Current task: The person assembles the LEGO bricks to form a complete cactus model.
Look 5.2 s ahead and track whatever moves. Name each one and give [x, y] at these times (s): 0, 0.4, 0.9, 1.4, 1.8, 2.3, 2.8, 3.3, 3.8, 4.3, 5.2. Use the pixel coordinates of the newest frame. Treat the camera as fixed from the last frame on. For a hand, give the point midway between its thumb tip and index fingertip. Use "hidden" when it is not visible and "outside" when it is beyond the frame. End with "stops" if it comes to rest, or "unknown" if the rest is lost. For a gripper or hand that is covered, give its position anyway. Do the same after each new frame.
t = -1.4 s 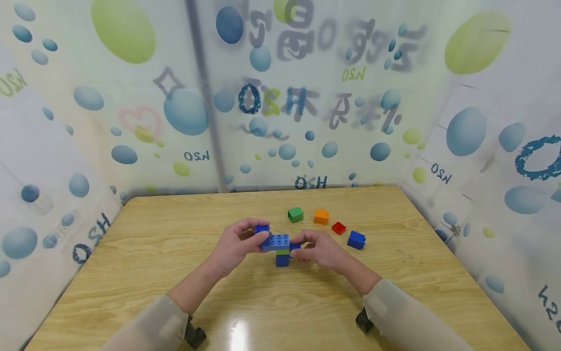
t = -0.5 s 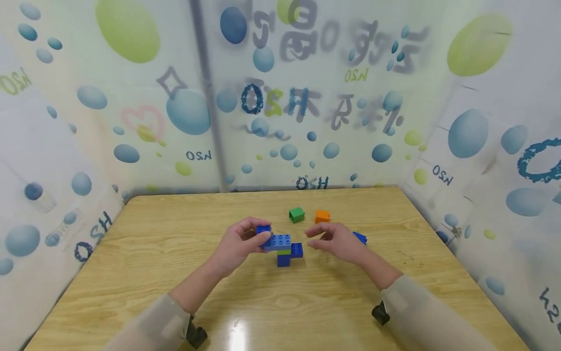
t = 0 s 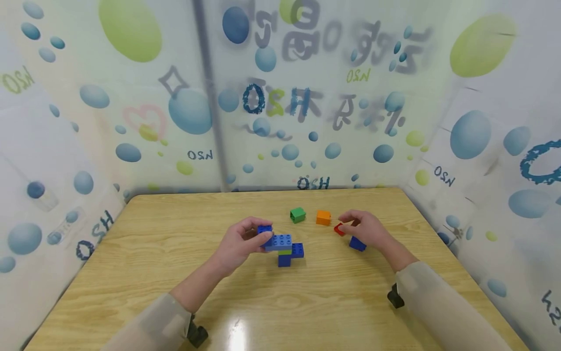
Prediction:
small red LEGO plate: [339, 230] [340, 228] [340, 226] [333, 222] [327, 229] [317, 236] [307, 241] [303, 245] stops
right hand: [334, 224] [334, 228] [333, 225] [323, 221] [320, 229] [310, 234] [300, 243] [296, 245] stops

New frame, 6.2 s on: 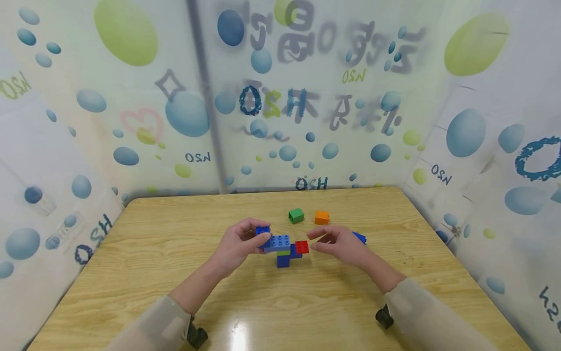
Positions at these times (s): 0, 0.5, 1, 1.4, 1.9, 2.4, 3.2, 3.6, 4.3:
dark blue square LEGO brick: [360, 238] [360, 238] [356, 241] [357, 241] [358, 240] [355, 237] [335, 235] [325, 236] [311, 239]
right hand: [306, 242] [338, 228] [353, 235] [354, 243] [353, 243] [351, 238] [329, 233] [319, 233] [303, 238]

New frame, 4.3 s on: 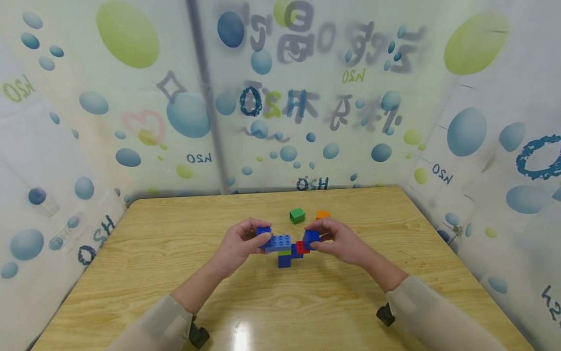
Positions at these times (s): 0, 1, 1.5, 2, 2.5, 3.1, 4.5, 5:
right hand: [304, 238] [301, 238] [301, 235] [300, 236] [300, 236] [314, 228] [320, 218] [322, 217]

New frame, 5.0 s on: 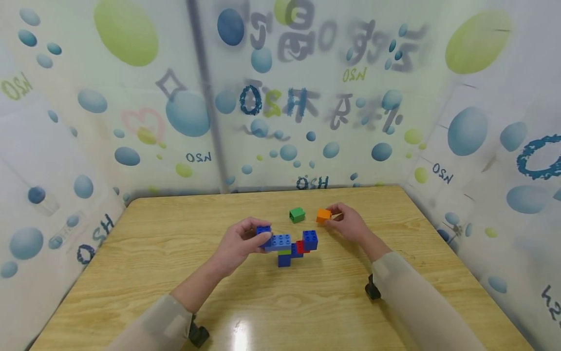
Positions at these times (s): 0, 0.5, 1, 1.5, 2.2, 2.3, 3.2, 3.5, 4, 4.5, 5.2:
orange LEGO brick: [323, 215] [321, 213] [316, 210] [303, 216] [289, 230] [288, 231] [285, 235] stops
right hand: [322, 216] [320, 213] [313, 209] [299, 214] [281, 228] [279, 228] [278, 228] [278, 230] [277, 230] [277, 230] [305, 215]

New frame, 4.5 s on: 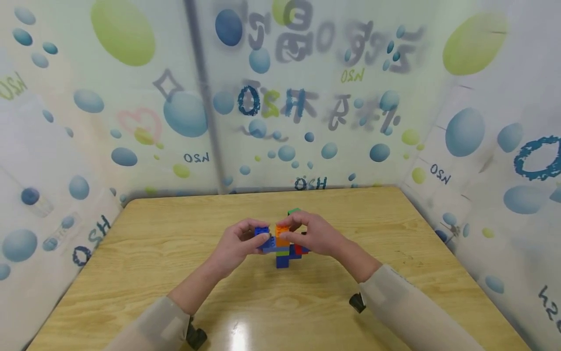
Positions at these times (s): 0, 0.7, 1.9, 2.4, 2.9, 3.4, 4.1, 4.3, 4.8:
green LEGO brick: [293, 212] [293, 212] [295, 216] [302, 218] [309, 218] [316, 208] [306, 210] [299, 216] [287, 224]
right hand: [275, 231] [303, 216] [292, 213] [299, 217] [306, 218] [311, 208] [301, 208] [294, 212] [281, 222]

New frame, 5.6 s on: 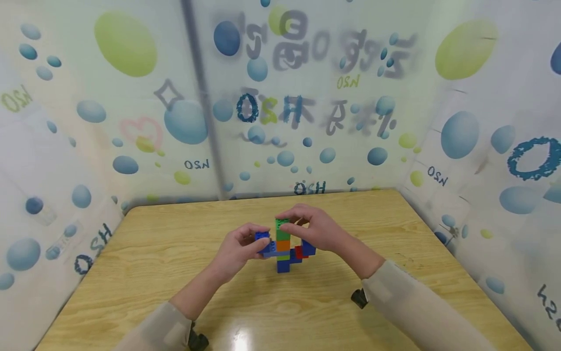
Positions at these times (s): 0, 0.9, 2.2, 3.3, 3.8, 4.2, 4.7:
blue and lime LEGO cactus assembly: [281, 253] [282, 254] [282, 254] [281, 252] [281, 245] [282, 241] [284, 238]
small red LEGO plate: [299, 253] [299, 253] [299, 253] [299, 252] [299, 245] [300, 242] [302, 240]
dark blue square LEGO brick: [309, 248] [309, 248] [309, 248] [309, 245] [306, 235] [304, 231] [306, 230]
orange LEGO brick: [283, 246] [283, 246] [283, 246] [282, 245] [281, 231] [282, 223] [283, 222]
green LEGO brick: [283, 230] [283, 230] [283, 230] [282, 229] [280, 214] [280, 209] [282, 210]
right hand: [275, 224] [275, 226] [274, 224] [303, 245] [299, 240] stops

